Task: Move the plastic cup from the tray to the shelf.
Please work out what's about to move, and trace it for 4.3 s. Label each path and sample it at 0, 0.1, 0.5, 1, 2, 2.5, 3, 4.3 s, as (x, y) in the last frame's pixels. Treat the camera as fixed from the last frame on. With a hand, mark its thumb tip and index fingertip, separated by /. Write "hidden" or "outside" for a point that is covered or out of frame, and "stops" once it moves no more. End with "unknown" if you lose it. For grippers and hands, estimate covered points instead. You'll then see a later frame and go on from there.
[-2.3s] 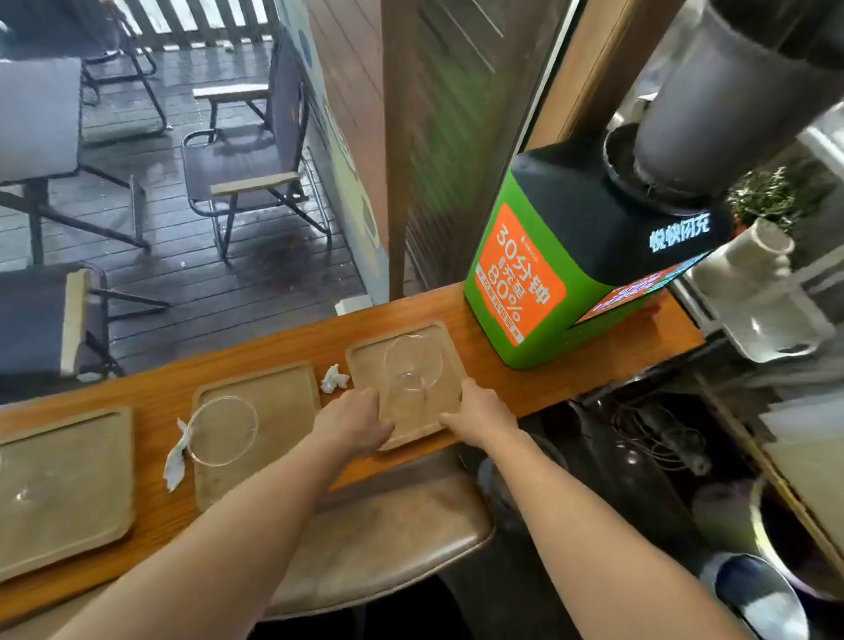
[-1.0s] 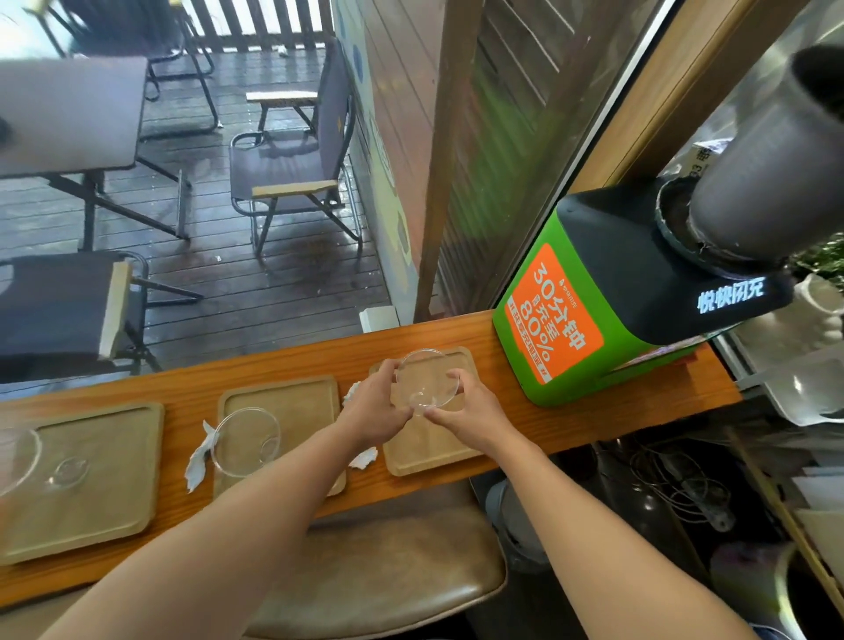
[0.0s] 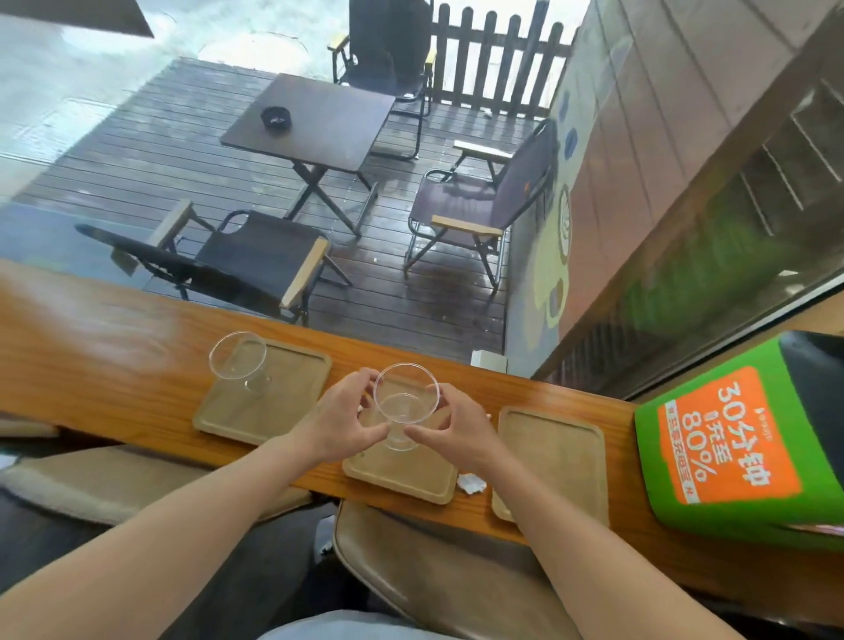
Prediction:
clear plastic cup: (406, 396) (405, 403) (405, 414) (401, 417) (401, 420) (396, 418) (388, 358) (220, 308)
clear plastic cup: (401, 428) (401, 428) (401, 428) (401, 428) (401, 425) (397, 423) (387, 365) (218, 316)
left hand: (397, 426)/(389, 388) (394, 433)/(387, 393) (394, 436)/(390, 397) (392, 439)/(388, 395) (383, 447)/(373, 392) (398, 443)/(389, 399) (383, 389)/(375, 352) (209, 334)/(212, 298)
right hand: (398, 426)/(417, 394) (397, 433)/(416, 398) (401, 442)/(414, 405) (404, 441)/(412, 409) (406, 454)/(436, 398) (388, 443)/(404, 404) (381, 388)/(402, 355) (198, 339)/(237, 306)

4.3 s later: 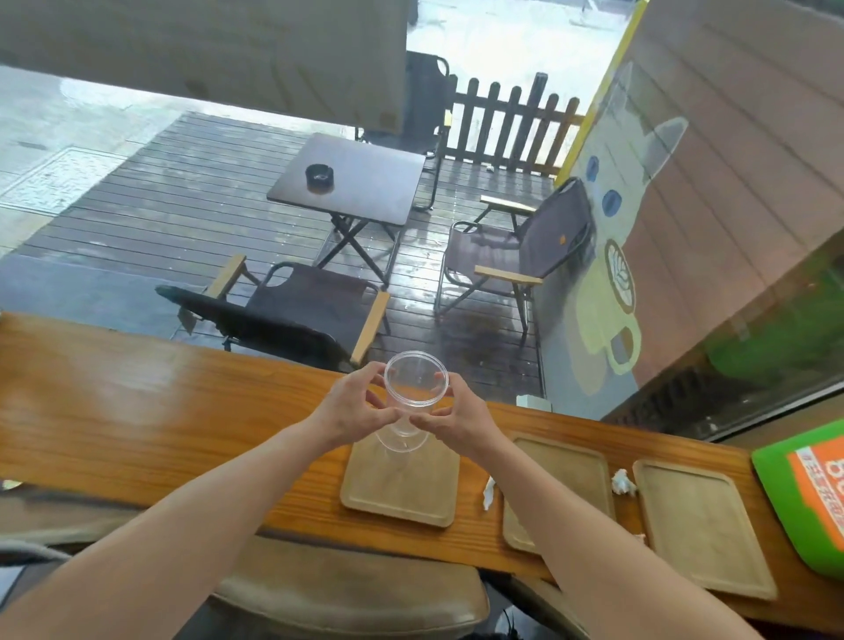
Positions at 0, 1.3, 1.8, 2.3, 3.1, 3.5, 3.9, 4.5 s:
clear plastic cup: (415, 381) (403, 427) (403, 430) (447, 409) outside outside outside outside
clear plastic cup: (404, 434) (404, 434) (402, 436) (445, 416) hidden hidden hidden hidden
left hand: (410, 410)/(398, 370) (405, 451)/(397, 407) (386, 460)/(384, 414) (450, 446)/(440, 398) outside outside outside outside
right hand: (403, 415)/(426, 377) (395, 454)/(409, 418) (399, 474)/(413, 421) (428, 440)/(454, 408) outside outside outside outside

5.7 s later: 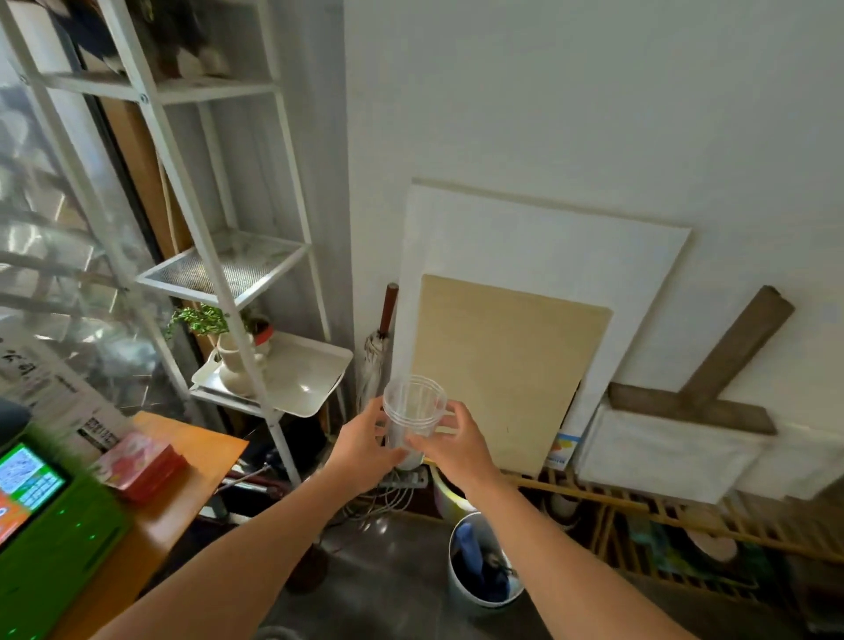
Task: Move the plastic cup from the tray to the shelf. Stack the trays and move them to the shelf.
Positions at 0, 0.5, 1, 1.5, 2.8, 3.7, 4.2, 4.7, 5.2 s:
clear plastic cup: (414, 410) (382, 345) (327, 332) (309, 346) (300, 357) hidden hidden hidden hidden
left hand: (414, 450)/(396, 399) (381, 377)/(370, 344) (330, 351)/(315, 332) (312, 360)/(293, 350) (309, 378)/(297, 382) outside outside outside outside
right hand: (402, 436)/(429, 405) (373, 361)/(394, 342) (323, 348)/(335, 328) (315, 363)/(320, 344) (317, 372)/(320, 367) outside outside outside outside

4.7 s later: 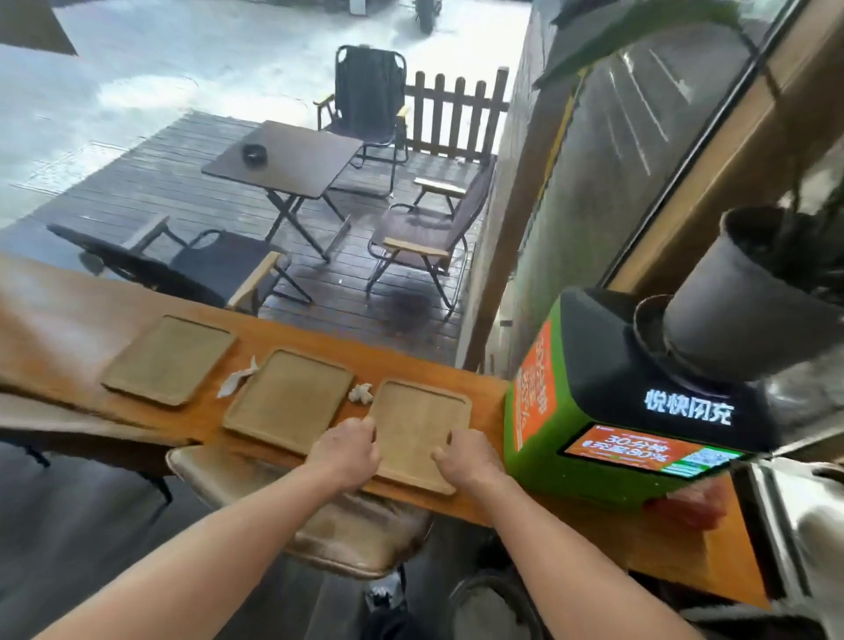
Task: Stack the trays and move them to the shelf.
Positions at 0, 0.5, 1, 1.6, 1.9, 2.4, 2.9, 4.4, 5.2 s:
square wooden tray: (417, 433) (417, 433) (413, 440) (369, 382) (315, 355) (151, 363) (119, 350) (167, 350) (157, 352)
left hand: (376, 438)/(373, 435) (377, 428)/(368, 416) (383, 418)/(364, 422) (342, 363)/(328, 362) (280, 338)/(265, 343) (103, 346)/(92, 350) (77, 338)/(67, 341) (135, 342)/(135, 352) (143, 329)/(147, 329)
right hand: (435, 448)/(450, 440) (437, 454)/(462, 451) (447, 442)/(464, 463) (400, 373)/(412, 389) (345, 344)/(360, 359) (179, 349)/(205, 368) (150, 343)/(178, 356) (183, 351)/(214, 370) (167, 351)/(192, 357)

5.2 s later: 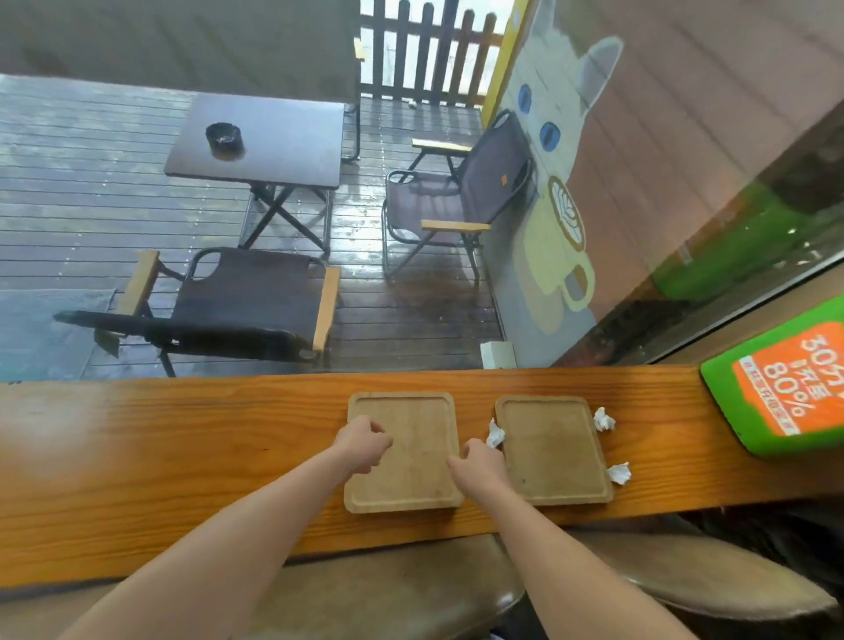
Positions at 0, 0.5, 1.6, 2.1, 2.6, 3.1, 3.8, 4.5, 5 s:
square wooden tray: (553, 450) (553, 450) (558, 449) (568, 442) (509, 425) (421, 429) (408, 447) stops
left hand: (387, 435)/(381, 431) (491, 447)/(488, 447) (542, 465)/(511, 455) (552, 441)/(517, 432) (487, 426)/(458, 428) (393, 428)/(366, 430) (365, 463)/(353, 457) (370, 466)/(363, 465) (361, 430)/(361, 445)
right hand: (453, 456)/(463, 449) (551, 464)/(553, 468) (594, 476)/(606, 471) (613, 448)/(619, 457) (551, 434)/(555, 445) (466, 442)/(475, 454) (447, 470)/(464, 468) (452, 466)/(455, 461) (447, 437)/(458, 449)

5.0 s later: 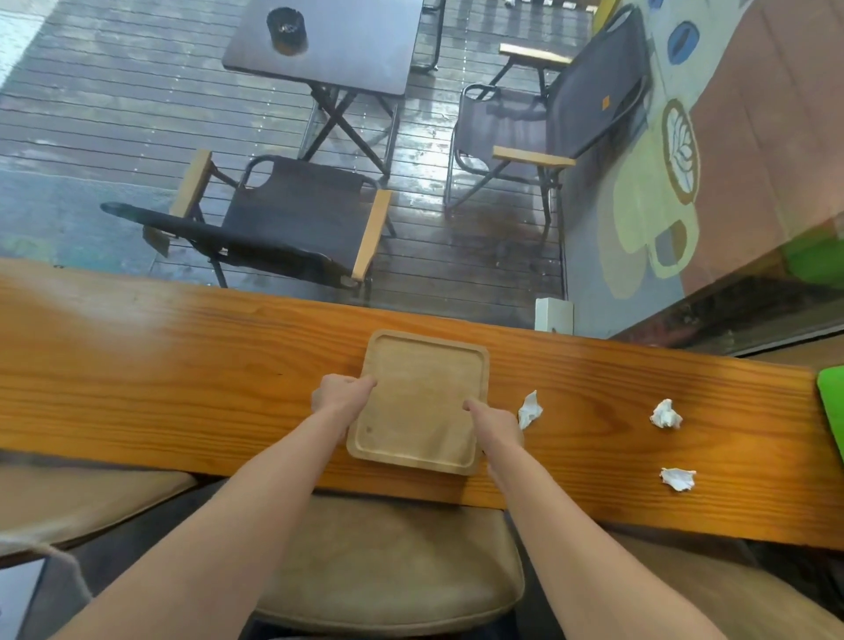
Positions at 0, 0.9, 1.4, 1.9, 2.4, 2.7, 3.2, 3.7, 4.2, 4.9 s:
square wooden tray: (419, 401) (432, 411) (567, 472) outside outside outside outside outside outside outside
left hand: (374, 375)/(371, 392) (420, 385)/(388, 377) (573, 425)/(518, 408) outside outside outside outside outside outside outside
right hand: (467, 400)/(479, 414) (463, 393)/(483, 408) (634, 479)/(647, 489) outside unknown

